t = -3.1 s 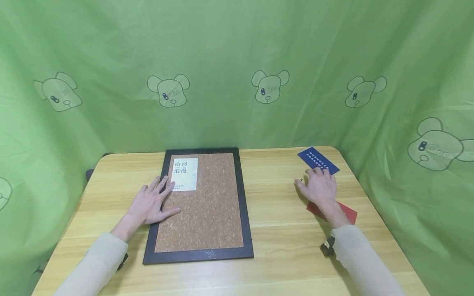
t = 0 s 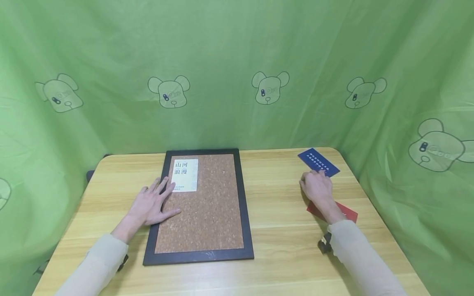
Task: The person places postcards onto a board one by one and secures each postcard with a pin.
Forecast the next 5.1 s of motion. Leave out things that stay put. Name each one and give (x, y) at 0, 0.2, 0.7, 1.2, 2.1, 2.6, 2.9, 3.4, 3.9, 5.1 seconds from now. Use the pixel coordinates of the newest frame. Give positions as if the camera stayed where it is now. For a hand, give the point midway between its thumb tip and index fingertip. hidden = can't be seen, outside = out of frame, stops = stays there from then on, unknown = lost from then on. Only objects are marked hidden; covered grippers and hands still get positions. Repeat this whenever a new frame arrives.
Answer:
small dark push pin: (302, 180) (301, 180) (293, 180) (286, 179) (270, 174) (250, 169) (240, 165) (228, 165) (219, 165) (199, 165)
right hand: (312, 181) (310, 180) (304, 178) (297, 177) (280, 174) (261, 169) (251, 165) (239, 164) (230, 165) (211, 165)

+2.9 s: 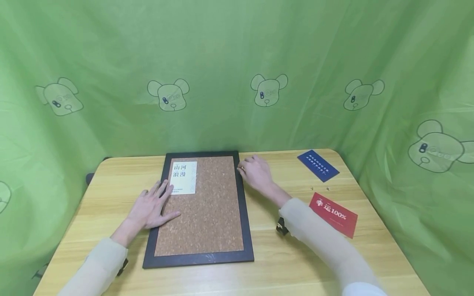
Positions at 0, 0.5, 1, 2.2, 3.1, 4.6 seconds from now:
small dark push pin: (239, 168) (227, 167) (218, 168) (199, 167) (195, 166) hidden
right hand: (251, 168) (239, 166) (230, 168) (211, 167) (209, 165) (207, 165)

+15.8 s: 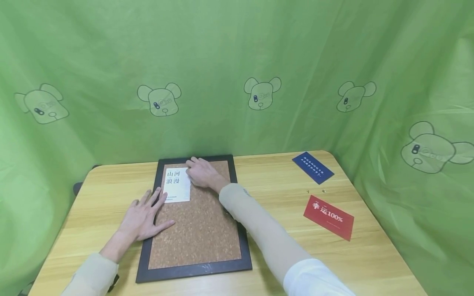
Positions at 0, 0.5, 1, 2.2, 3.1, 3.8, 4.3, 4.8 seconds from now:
right hand: (201, 174) (202, 175) (205, 173) (220, 173) (234, 173) (255, 166) (274, 161) (290, 159)

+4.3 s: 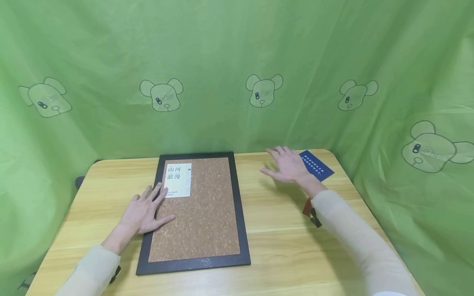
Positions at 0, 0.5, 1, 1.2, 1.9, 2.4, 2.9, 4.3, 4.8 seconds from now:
right hand: (274, 159) (290, 156) (302, 157) (307, 158) (319, 159) (324, 163) stops

